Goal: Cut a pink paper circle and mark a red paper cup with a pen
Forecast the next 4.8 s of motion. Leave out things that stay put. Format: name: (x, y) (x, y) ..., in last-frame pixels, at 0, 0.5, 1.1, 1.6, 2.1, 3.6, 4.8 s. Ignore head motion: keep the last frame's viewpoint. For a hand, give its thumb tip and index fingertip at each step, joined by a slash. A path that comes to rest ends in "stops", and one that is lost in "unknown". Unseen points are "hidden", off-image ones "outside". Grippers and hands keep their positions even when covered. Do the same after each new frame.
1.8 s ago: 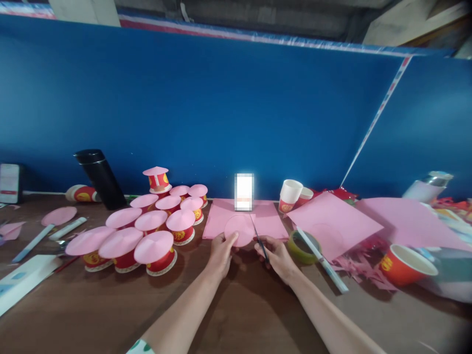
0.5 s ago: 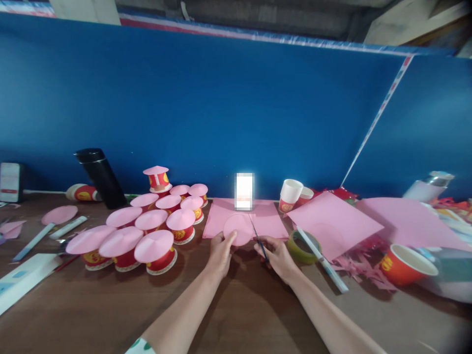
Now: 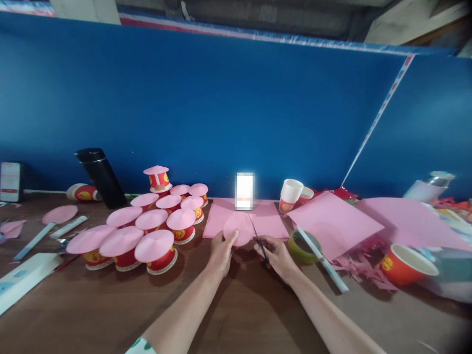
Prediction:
black-handled scissors: (260, 242) (261, 242) (260, 242) (260, 243) (261, 242) (270, 240) (263, 239)
left hand: (239, 229)/(239, 230) (240, 231)/(239, 234) (240, 231)/(238, 234) (240, 230)/(239, 231) (240, 230)/(238, 231) (241, 236)/(238, 232) (245, 238)/(242, 232)
right hand: (254, 246)/(253, 240) (255, 245)/(254, 239) (255, 244)/(254, 239) (255, 245)/(254, 239) (256, 244)/(254, 239) (266, 244)/(271, 249) (262, 246)/(266, 250)

